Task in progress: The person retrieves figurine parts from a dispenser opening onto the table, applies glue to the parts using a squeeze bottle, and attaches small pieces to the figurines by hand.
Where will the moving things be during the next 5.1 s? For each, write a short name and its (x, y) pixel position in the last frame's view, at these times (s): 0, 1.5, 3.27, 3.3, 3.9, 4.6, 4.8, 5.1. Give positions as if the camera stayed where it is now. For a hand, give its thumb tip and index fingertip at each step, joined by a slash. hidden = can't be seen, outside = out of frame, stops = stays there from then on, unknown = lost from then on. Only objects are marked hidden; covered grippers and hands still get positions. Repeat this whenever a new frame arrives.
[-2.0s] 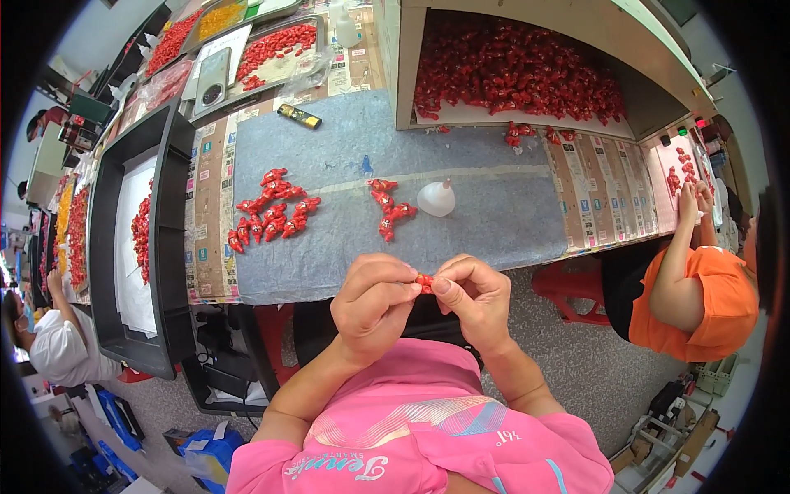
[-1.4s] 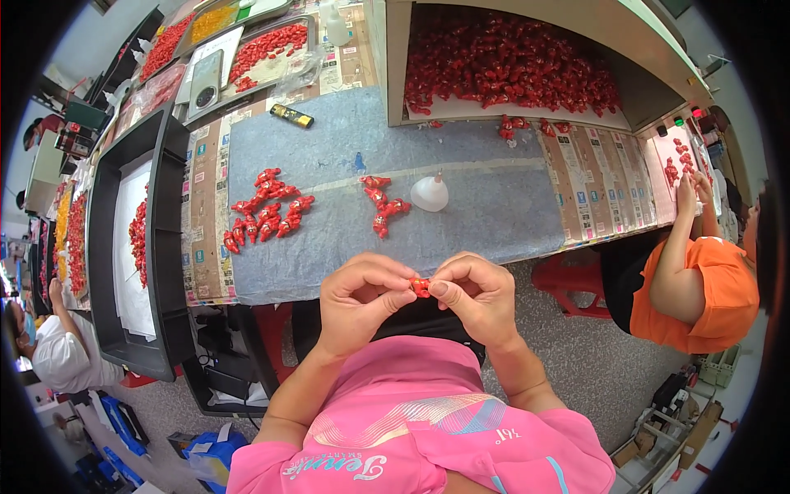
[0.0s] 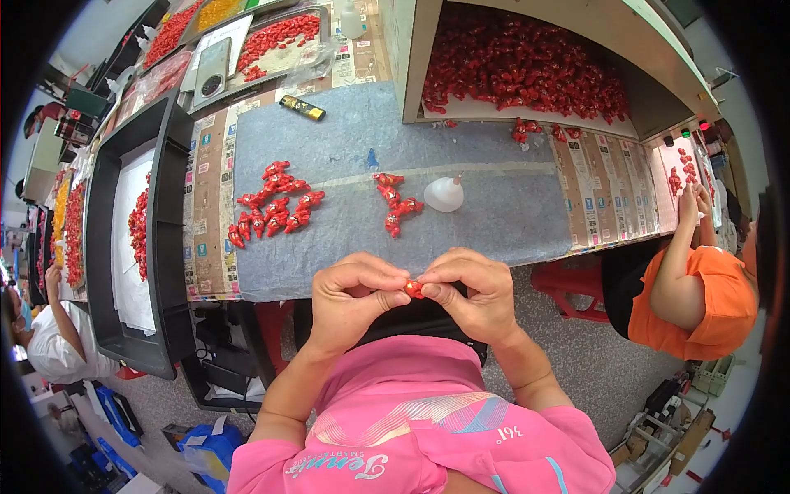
white glue squeeze bottle: (443, 194) (443, 194) (482, 218) (483, 219) (492, 252) (488, 272) stops
red figurine: (412, 288) (398, 280) hidden hidden (315, 214) stops
red figurine: (389, 179) (389, 179) (388, 183) (387, 183) (389, 249) stops
left hand: (405, 298)/(401, 284) (391, 288)/(386, 270) (371, 191)/(392, 177) (368, 188)/(387, 177) (385, 252)/(385, 230) unknown
right hand: (422, 289)/(426, 281) (413, 286)/(410, 270) (469, 233)/(474, 195) (470, 233)/(474, 195) (468, 275)/(499, 226) (464, 290)/(487, 256) stops

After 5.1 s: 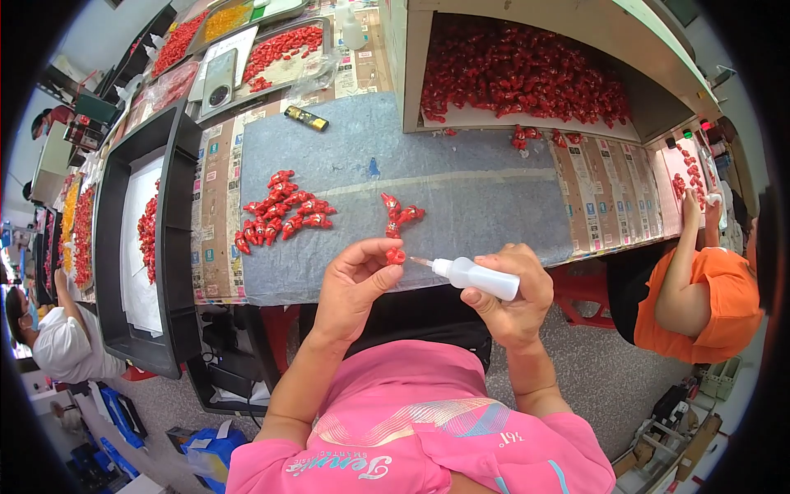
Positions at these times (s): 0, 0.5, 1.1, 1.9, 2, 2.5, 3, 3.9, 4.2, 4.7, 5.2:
white glue squeeze bottle: (479, 278) (480, 280) (476, 286) (482, 277) (492, 264) (448, 199) stops
red figurine: (395, 256) (395, 257) (395, 258) (395, 257) (394, 255) (375, 261) (381, 261) (397, 272) (409, 280) (415, 286) (415, 290)
small red figurine piece: hidden hidden hidden hidden hidden hidden hidden (460, 243) (422, 279) hidden hidden
left hand: (398, 271)/(394, 243) (399, 273)/(395, 244) (399, 272)/(395, 245) (398, 272)/(395, 246) (396, 271)/(394, 244) (377, 274)/(374, 254) (378, 273)/(379, 249) (378, 269)/(388, 253) (395, 282)/(396, 265) (405, 292)/(400, 275) (405, 296)/(400, 281)
right hand: (458, 294)/(482, 261) (459, 298)/(482, 265) (454, 300)/(477, 270) (460, 291)/(486, 263) (472, 272)/(497, 249) (452, 212)/(458, 180) (460, 109)/(455, 99) (468, 246)/(466, 233) (432, 285)/(429, 274) (431, 286)/(428, 279) (430, 290)/(428, 283)

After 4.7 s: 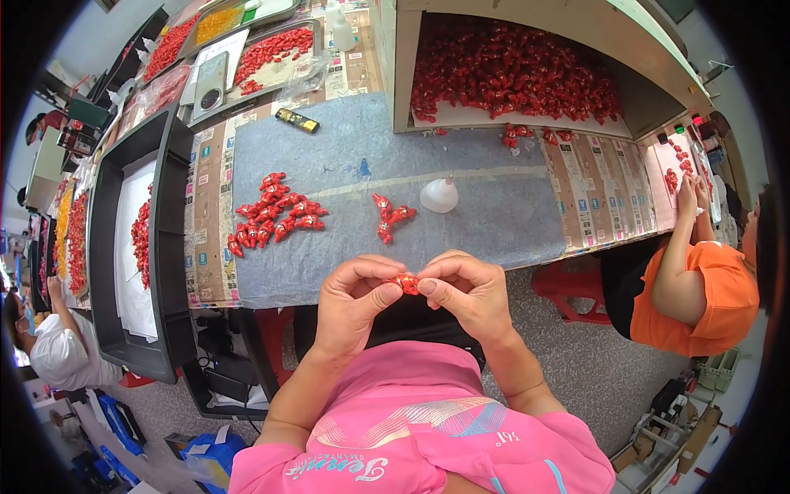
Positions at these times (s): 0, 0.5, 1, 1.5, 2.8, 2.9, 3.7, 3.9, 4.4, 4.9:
white glue squeeze bottle: (438, 195) (438, 195) (438, 195) (438, 195) (465, 242) (468, 245) (477, 276) (475, 277) (477, 284) (475, 288)
red figurine: (407, 285) (407, 289) (396, 287) (394, 284) (323, 211) stops
red figurine: (384, 232) (384, 232) (384, 232) (384, 232) (379, 249) (382, 251) (398, 257) stops
left hand: (398, 292)/(392, 275) (398, 295)/(392, 281) (385, 298)/(377, 281) (385, 295)/(379, 278) (373, 260)/(381, 246) (377, 261)/(382, 248) (398, 268)/(397, 246) stops
right hand: (423, 285)/(421, 278) (422, 289)/(421, 282) (415, 296)/(414, 279) (411, 293)/(408, 277) (452, 252)/(463, 219) (455, 256)/(465, 222) (454, 300)/(481, 261) (452, 300)/(477, 261) (454, 301)/(479, 270) (452, 305)/(476, 275)

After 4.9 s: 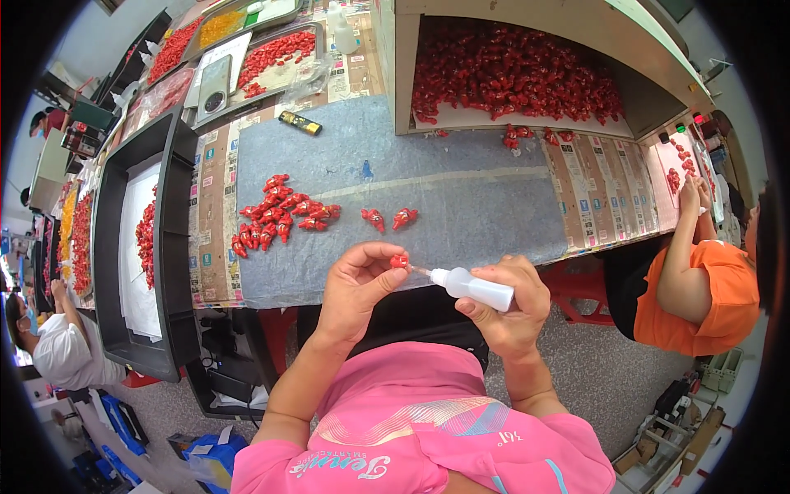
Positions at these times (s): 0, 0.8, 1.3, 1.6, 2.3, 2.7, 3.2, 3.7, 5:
white glue squeeze bottle: (475, 288) (485, 249) (488, 251) (482, 254) (481, 231) (439, 200) stops
red figurine: (400, 262) (397, 256) (396, 261) (398, 262) (394, 257) (383, 256) (382, 262) (377, 270) (422, 282)
left hand: (401, 273)/(397, 253) (394, 266)/(398, 248) (390, 267)/(395, 245) (392, 267)/(398, 244) (387, 266)/(394, 245) (380, 267)/(382, 247) (377, 273)/(378, 252) (381, 281)/(376, 261) (421, 288)/(415, 281)
right hand: (453, 305)/(477, 275) (468, 258)/(489, 237) (490, 249)/(488, 235) (483, 253)/(482, 241) (484, 231)/(480, 219) (438, 215)/(446, 189) (462, 117)/(459, 105) (477, 118)/(475, 112) (434, 286)/(432, 279)

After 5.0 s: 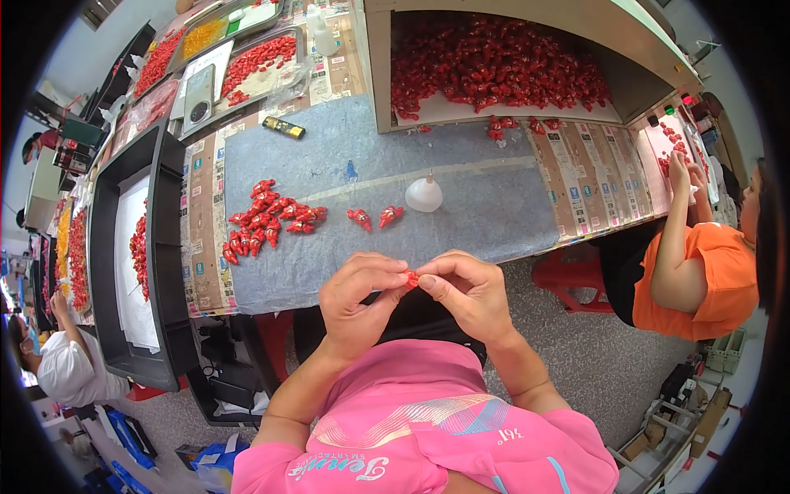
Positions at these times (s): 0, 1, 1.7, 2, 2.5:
left hand: (411, 285)/(404, 278) (397, 292)/(390, 278) stops

